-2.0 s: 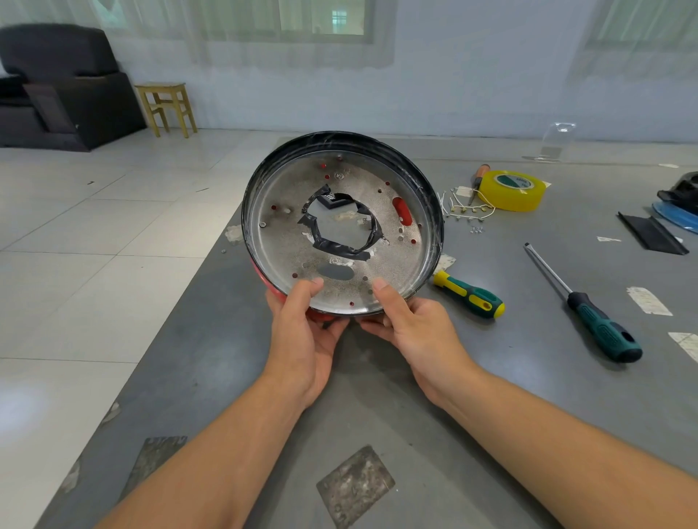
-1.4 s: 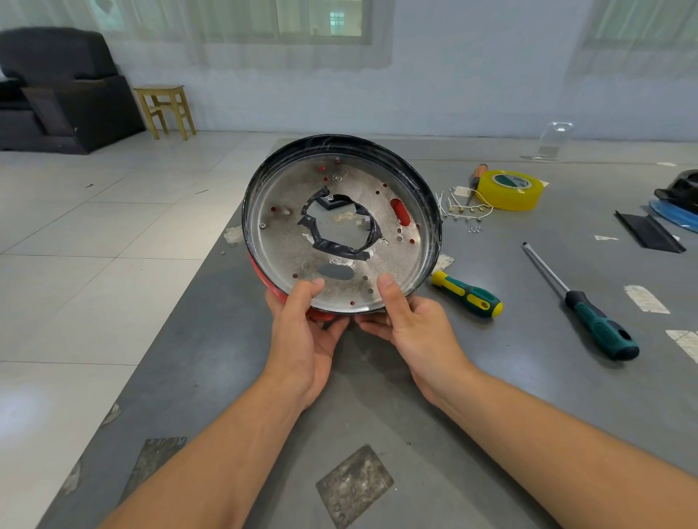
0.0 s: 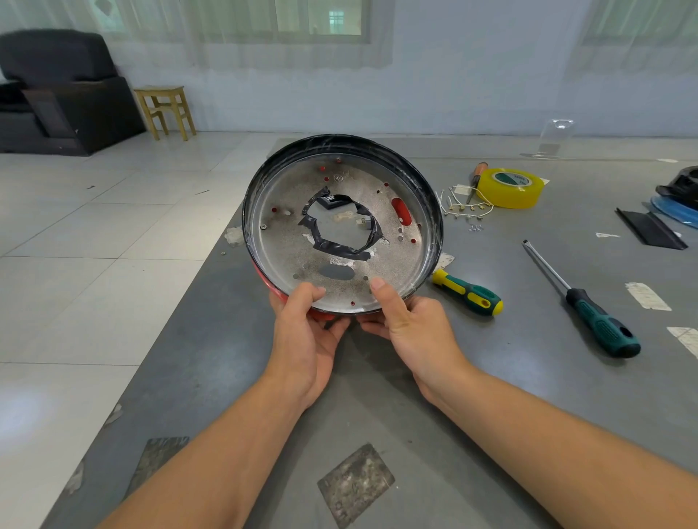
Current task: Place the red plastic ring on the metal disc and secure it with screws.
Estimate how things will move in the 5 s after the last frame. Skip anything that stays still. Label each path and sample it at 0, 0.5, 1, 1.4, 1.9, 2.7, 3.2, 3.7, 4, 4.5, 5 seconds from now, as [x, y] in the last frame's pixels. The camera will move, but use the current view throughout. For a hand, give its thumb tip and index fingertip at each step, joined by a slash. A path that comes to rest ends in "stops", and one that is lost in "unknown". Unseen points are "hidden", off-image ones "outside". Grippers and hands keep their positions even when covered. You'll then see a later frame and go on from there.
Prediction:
metal disc with red plastic ring: [342, 226] [345, 225] [345, 224] [347, 223] [331, 232] [338, 262] [345, 273] [343, 279] [343, 280] [340, 280] [343, 275]
left hand: [328, 294]/[315, 267] [329, 290]/[318, 271] [330, 292]/[322, 270] [329, 293]/[321, 272] [309, 299]/[312, 278] [313, 275]/[322, 286] [305, 268]/[287, 270] [335, 339]/[330, 321] [342, 344]/[336, 328] [351, 340]/[338, 329] [353, 332]/[341, 323]
right hand: [373, 279]/[362, 293] [377, 276]/[363, 292] [371, 279]/[363, 294] [371, 280]/[365, 295] [384, 280]/[392, 295] [370, 312]/[374, 279] [372, 323]/[371, 287] [374, 335]/[370, 308] [373, 332]/[383, 321] [420, 258]/[413, 259] [484, 240]/[486, 232]

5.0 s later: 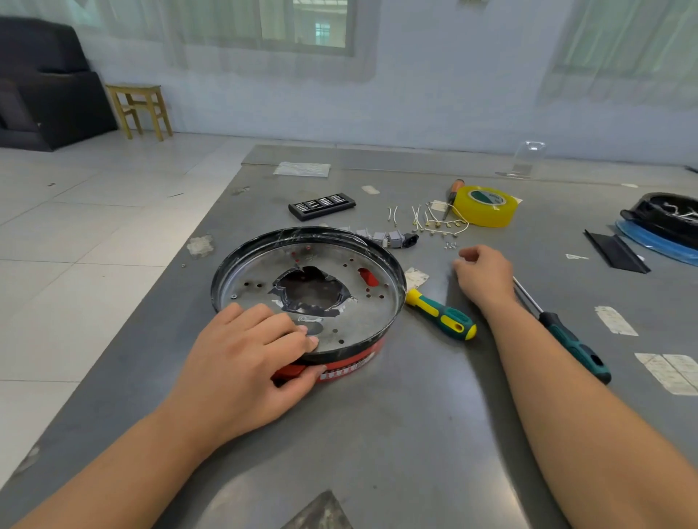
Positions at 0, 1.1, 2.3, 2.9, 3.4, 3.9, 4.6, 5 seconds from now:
metal disc with red plastic ring: [310, 297] [311, 297] [324, 329] stops
yellow and green screwdriver: [434, 311] [434, 311] hidden [442, 316] [436, 278] [400, 256] [393, 261] [387, 261]
small silver screw: hidden [456, 249] [338, 300] [338, 306] [336, 299] [282, 257] [292, 257] [285, 254]
left hand: [317, 361]/[305, 350] [317, 362]/[304, 351] [336, 301]/[336, 297] [336, 303]/[338, 306] [326, 301]/[330, 299] [277, 263]/[283, 256] [286, 265]/[291, 258] [277, 258]/[283, 255]
right hand: [459, 259]/[461, 251] [465, 244]/[462, 242] [335, 291]/[339, 274] [422, 280]/[425, 277] [423, 279]/[430, 269] [393, 263]/[375, 240] [388, 268]/[366, 245] [382, 267]/[360, 243]

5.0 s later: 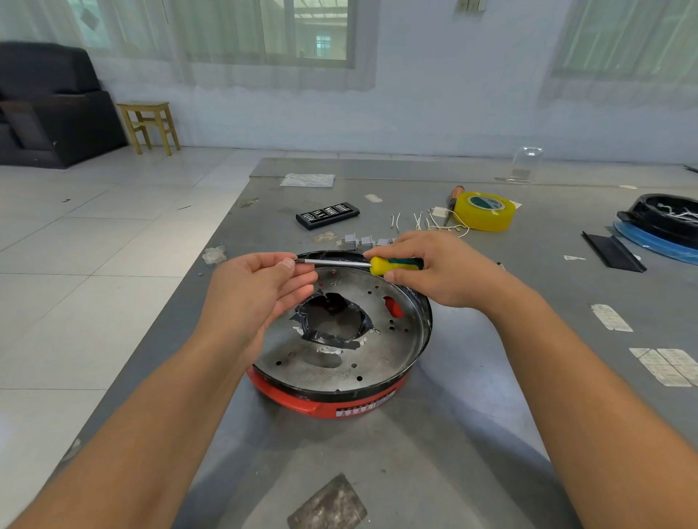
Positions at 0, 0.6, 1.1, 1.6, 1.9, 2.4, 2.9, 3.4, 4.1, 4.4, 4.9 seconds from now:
yellow and green screwdriver: [389, 265] [388, 262] [391, 270] [383, 281] [370, 262] [374, 226] [382, 230] [353, 257] [344, 262] [355, 264] [345, 281]
small silver screw: [297, 261] [297, 259] [301, 263] hidden hidden hidden [360, 348] [339, 381] [335, 384] [336, 385] [336, 389]
left hand: [290, 265]/[295, 262] [285, 261]/[291, 259] [292, 270]/[304, 261] [326, 289]/[333, 270] [318, 284]/[322, 292] [342, 285]/[348, 289] [324, 361]/[326, 358] [339, 399]/[326, 363] [342, 400]/[326, 365] [342, 404]/[327, 372] [337, 360]/[341, 357]
right hand: [385, 271]/[365, 249] [384, 269]/[363, 246] [387, 276]/[367, 254] [376, 285]/[354, 269] [367, 267]/[345, 237] [369, 219]/[378, 196] [372, 222]/[379, 184] [343, 252]/[348, 198] [327, 269]/[337, 194] [325, 283]/[347, 162] [318, 248]/[330, 210]

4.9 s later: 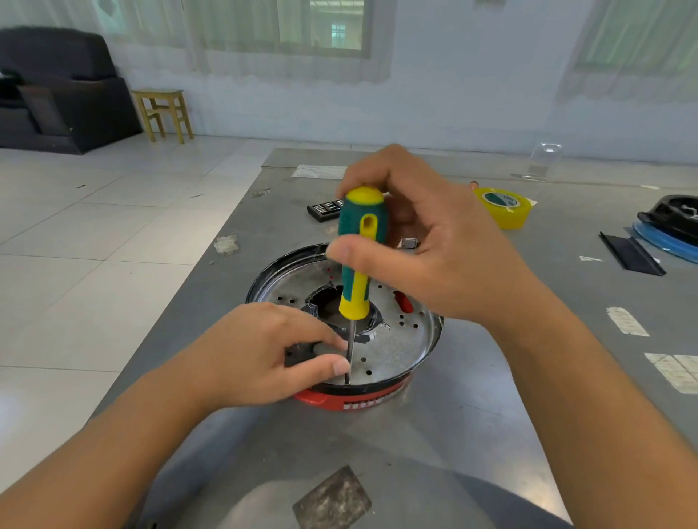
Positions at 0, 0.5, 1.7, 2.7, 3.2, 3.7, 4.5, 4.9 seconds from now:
yellow and green screwdriver: [357, 275] [359, 283] [365, 285] [347, 294] [365, 296] [366, 304] [369, 305] [372, 307]
left hand: [347, 353]/[350, 351] [360, 350]/[367, 338] [345, 403]/[350, 353] [345, 397]/[344, 365] stops
right hand: [332, 240]/[346, 202] [361, 221]/[306, 194] [380, 234]/[317, 191] [315, 265]/[310, 245] [323, 263]/[323, 241] [316, 260]/[347, 256] [338, 263]/[356, 267] [369, 274]/[334, 263]

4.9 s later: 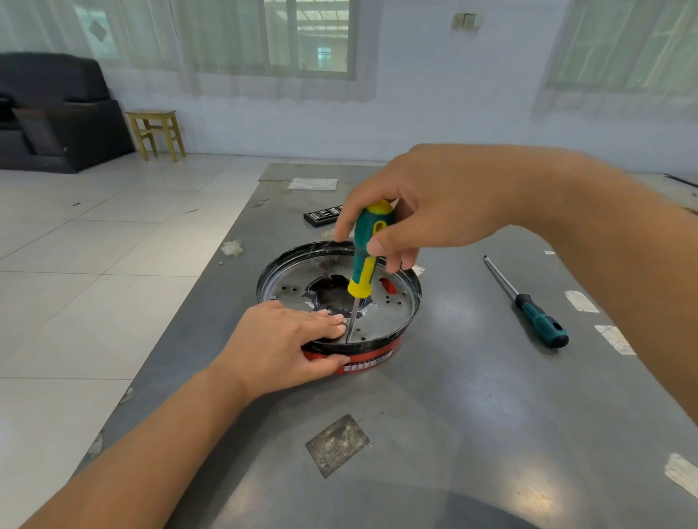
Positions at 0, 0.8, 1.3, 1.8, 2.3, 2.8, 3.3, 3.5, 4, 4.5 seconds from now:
metal disc with red plastic ring: [339, 301] [338, 302] [339, 301] [338, 302] [338, 301] [339, 299] [332, 297] [327, 293] [312, 286] [312, 267]
yellow and green screwdriver: [364, 268] [346, 271] [344, 272] [343, 272] [409, 195] [441, 268] [432, 291] [422, 286] stops
left hand: [347, 356]/[343, 334] [346, 360]/[342, 342] [348, 359]/[344, 338] [348, 359]/[344, 339] [346, 356]/[343, 333] [374, 352]/[343, 330] [347, 350]/[356, 338] [322, 344]/[330, 334] [334, 341]/[326, 310] [345, 336]/[330, 276]
right hand: [361, 245]/[336, 239] [322, 235]/[329, 237] [331, 240]/[320, 234] [320, 235]/[331, 226] [411, 156]/[419, 157] [445, 265]/[453, 260] [431, 307]/[426, 286] [419, 307]/[406, 274] [370, 319]/[364, 303] [374, 315]/[363, 299]

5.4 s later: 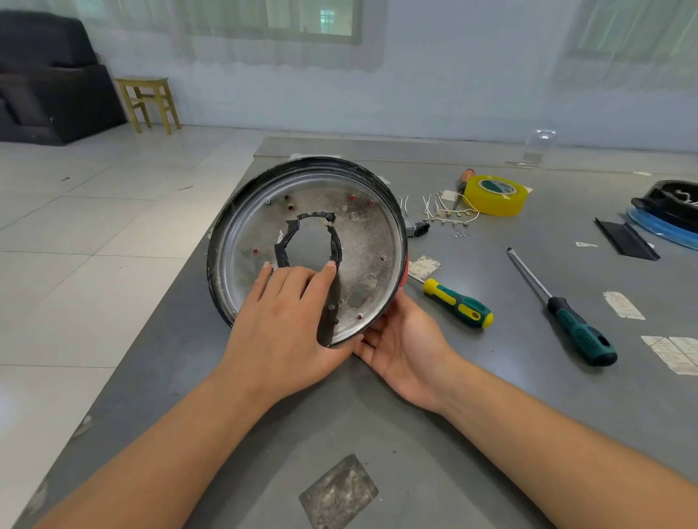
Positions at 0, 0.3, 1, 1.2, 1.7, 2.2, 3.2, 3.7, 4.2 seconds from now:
metal disc with red plastic ring: [308, 252] [306, 252] [309, 254] [308, 254] [311, 253] [320, 265] [329, 295] [333, 284] [333, 284]
left hand: [353, 335]/[326, 270] [355, 339]/[325, 271] [354, 338]/[327, 273] [353, 338]/[327, 272] [352, 339]/[327, 273] [353, 353]/[336, 284] [358, 361]/[363, 286] [356, 349]/[364, 278] [360, 351]/[354, 296]
right hand: [387, 279]/[348, 288] [386, 280]/[348, 288] [387, 275]/[347, 287] [385, 278]/[348, 287] [386, 281]/[350, 288] [424, 285]/[408, 278] [471, 261]/[464, 267] [467, 238]/[469, 229] [465, 234]/[463, 234]

